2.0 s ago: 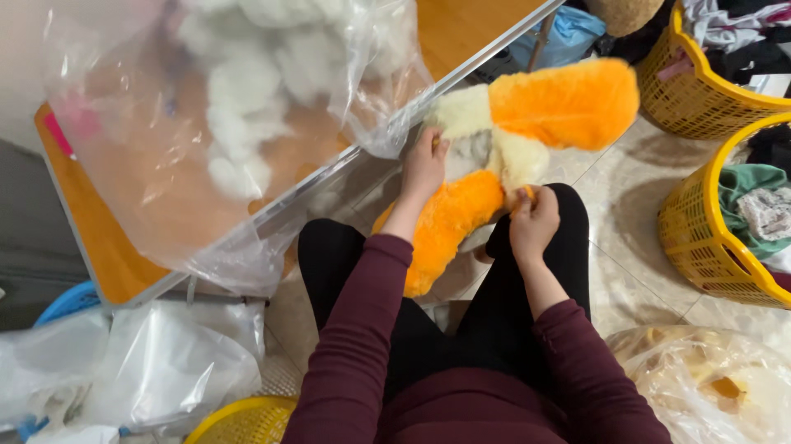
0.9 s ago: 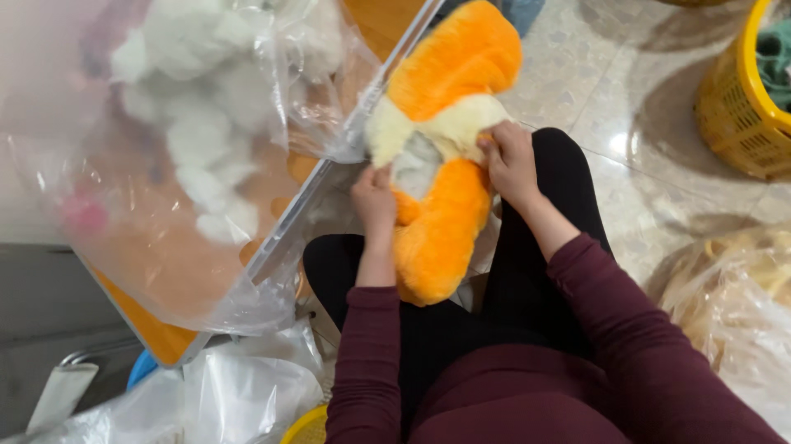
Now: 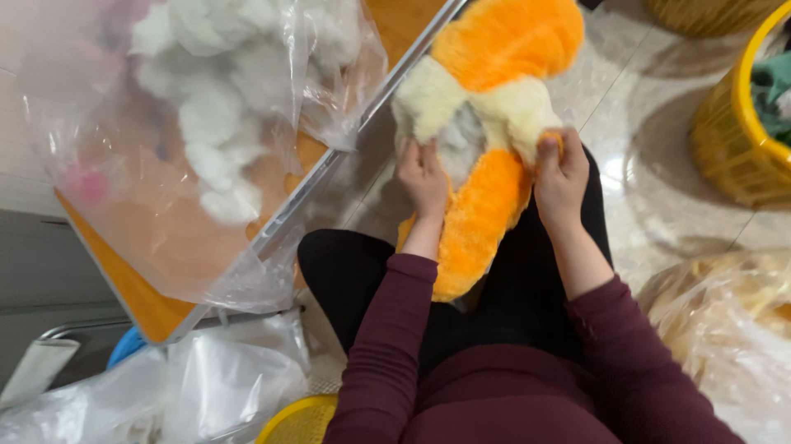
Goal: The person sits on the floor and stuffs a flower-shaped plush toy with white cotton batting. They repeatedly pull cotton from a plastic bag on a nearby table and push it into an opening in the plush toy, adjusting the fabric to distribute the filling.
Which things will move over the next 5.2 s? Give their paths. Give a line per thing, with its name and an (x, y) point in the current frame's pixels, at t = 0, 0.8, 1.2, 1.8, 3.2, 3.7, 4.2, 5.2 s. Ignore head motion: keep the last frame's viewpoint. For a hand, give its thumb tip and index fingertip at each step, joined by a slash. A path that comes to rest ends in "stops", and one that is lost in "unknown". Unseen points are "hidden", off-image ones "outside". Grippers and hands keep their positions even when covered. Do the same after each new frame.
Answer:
orange and cream plush toy: (482, 142) (452, 155) (443, 161) (438, 166) (421, 163) (436, 163) (427, 164) (451, 162)
white cotton clump: (230, 197) (230, 197) (230, 197) (230, 197) (385, 179) (411, 181) (402, 183) hidden
left hand: (430, 140)/(429, 144) (417, 193)/(412, 211) (409, 185)/(404, 178) (411, 194)/(398, 184) (405, 190)/(403, 181) (410, 189)/(414, 187) (405, 189)/(408, 188) (405, 191)/(407, 188)
right hand: (547, 138)/(540, 144) (473, 177)/(466, 153) (472, 183)/(453, 173) (340, 209)/(317, 191) (428, 184)/(438, 183) (437, 191)/(437, 189) (427, 206)/(428, 193) (469, 216)/(470, 217)

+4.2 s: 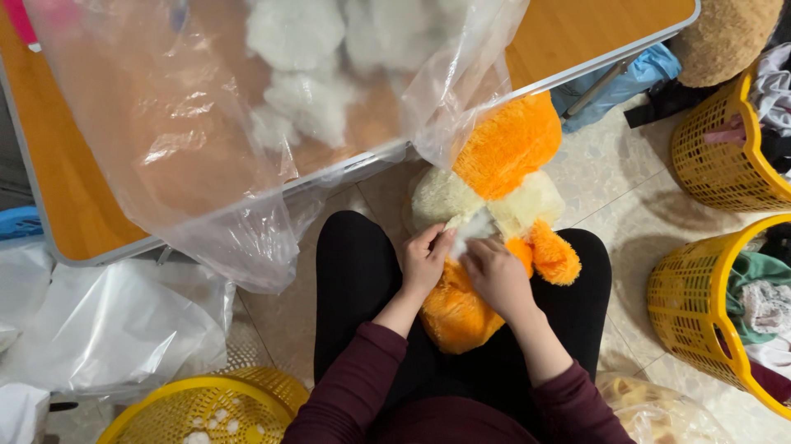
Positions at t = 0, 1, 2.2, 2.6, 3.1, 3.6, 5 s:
right hand: (466, 259)/(469, 246) (458, 267)/(457, 267) (487, 225)/(511, 181) (501, 207)/(509, 187) (499, 197)/(498, 181) (486, 215)/(502, 184) (440, 223)/(434, 198)

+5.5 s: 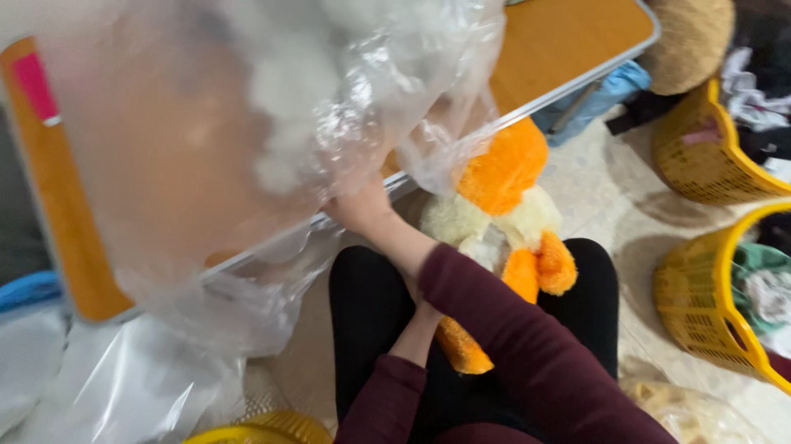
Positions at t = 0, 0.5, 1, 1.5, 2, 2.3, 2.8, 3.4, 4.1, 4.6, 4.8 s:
white cotton clump: (319, 154) (330, 140) (442, 222) (508, 247) (492, 247) (497, 252) (489, 251) hidden hidden hidden hidden
left hand: (452, 260)/(443, 251) (442, 264)/(444, 252) (455, 262)/(451, 260) (455, 254)/(453, 258) (455, 256)/(453, 258) (454, 255)/(453, 258) (453, 256)/(451, 256) (457, 258)/(454, 261) stops
right hand: (318, 192)/(318, 143) (334, 170)/(333, 138) (442, 253)/(446, 226) (491, 271)/(503, 248) (473, 262)/(484, 262) (469, 281)/(471, 289) (464, 289)/(486, 241) (454, 292)/(462, 289) (460, 303)/(485, 264) (460, 302)/(475, 298) (459, 303)/(475, 295)

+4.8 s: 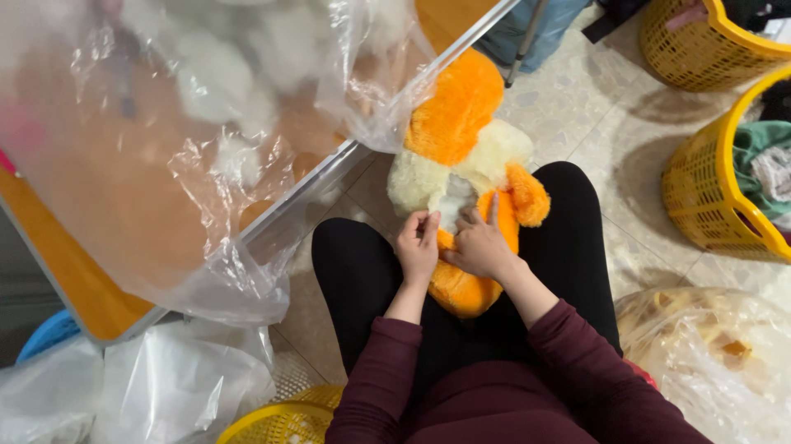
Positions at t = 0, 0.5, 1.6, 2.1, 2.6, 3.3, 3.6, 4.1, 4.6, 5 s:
small white cotton tuft: (236, 162) (236, 162) (236, 162) (236, 162) (236, 162) (236, 162) (236, 162) (236, 162) (244, 148) (379, 175)
left hand: (437, 215)/(434, 218) (431, 213)/(429, 215) (434, 215)/(431, 216) (436, 218)/(431, 219) (425, 217)/(422, 217) (406, 216)/(405, 218) (405, 217)/(402, 216) (380, 196)/(373, 190) (248, 166)/(233, 160) (360, 191)/(356, 174)
right hand: (445, 255)/(462, 244) (452, 245)/(462, 220) (453, 250)/(457, 224) (434, 251)/(464, 238) (465, 234)/(469, 214) (464, 229)/(472, 215) (464, 244)/(466, 230) (461, 236)/(467, 232) (462, 240)/(466, 238) (459, 246)/(460, 239)

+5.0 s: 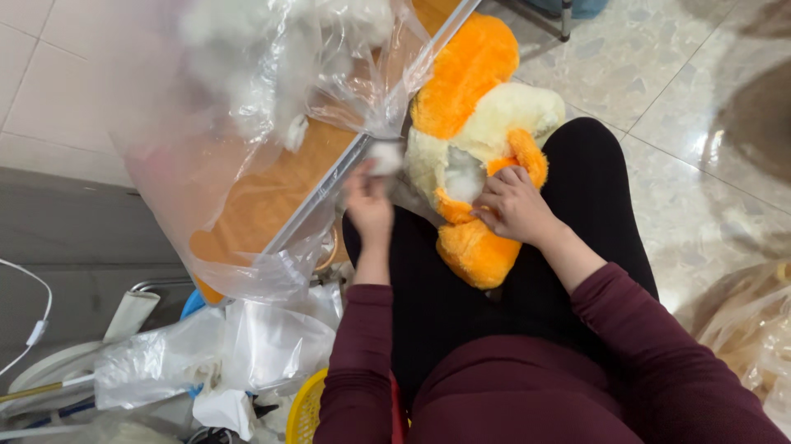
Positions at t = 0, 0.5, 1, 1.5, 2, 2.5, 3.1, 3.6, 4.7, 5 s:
orange and cream plush toy: (478, 150) (477, 160) (475, 165) (475, 157) (474, 160) (475, 166) (475, 170) (471, 173) (467, 169) (470, 167)
small white cotton tuft: (384, 158) (456, 172) hidden hidden hidden hidden hidden hidden hidden hidden
white cotton wad: hidden hidden hidden hidden (276, 123) (276, 123) (325, 145) (335, 122) (475, 179) (481, 176)
left hand: (380, 174)/(373, 159) (452, 195)/(448, 190) (448, 221)/(442, 216) (445, 207)/(461, 191) (430, 195)/(441, 172) (334, 143)/(301, 148) (339, 176)/(305, 164) (350, 140)/(312, 124) (462, 189)/(460, 176) (463, 180)/(469, 176)

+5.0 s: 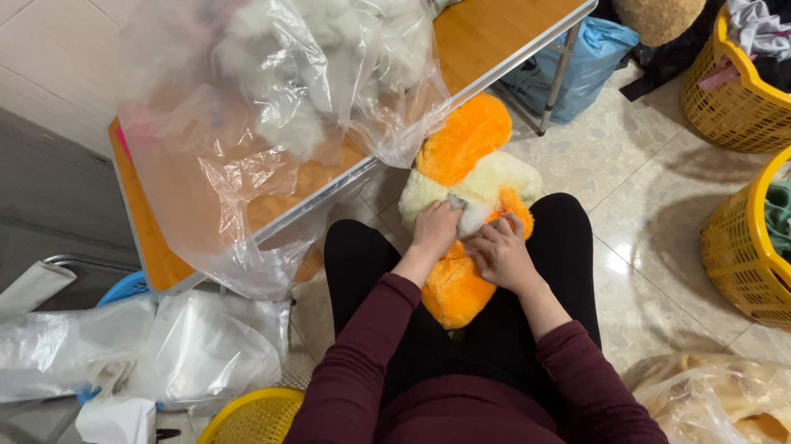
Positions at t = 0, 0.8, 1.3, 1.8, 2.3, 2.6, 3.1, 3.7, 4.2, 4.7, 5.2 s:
left hand: (454, 218)/(460, 217) (476, 219)/(478, 212) (431, 215)/(413, 194) (448, 226)/(417, 208) (446, 233)/(433, 241) (443, 230)/(436, 242) stops
right hand: (472, 255)/(467, 248) (470, 253)/(467, 248) (468, 250)/(467, 243) (454, 259)/(451, 251) (456, 253)/(454, 245) (458, 253)/(458, 240) (490, 197)/(493, 146) (501, 214)/(502, 159) (478, 208)/(502, 155) (480, 206)/(502, 161) (507, 200)/(512, 175)

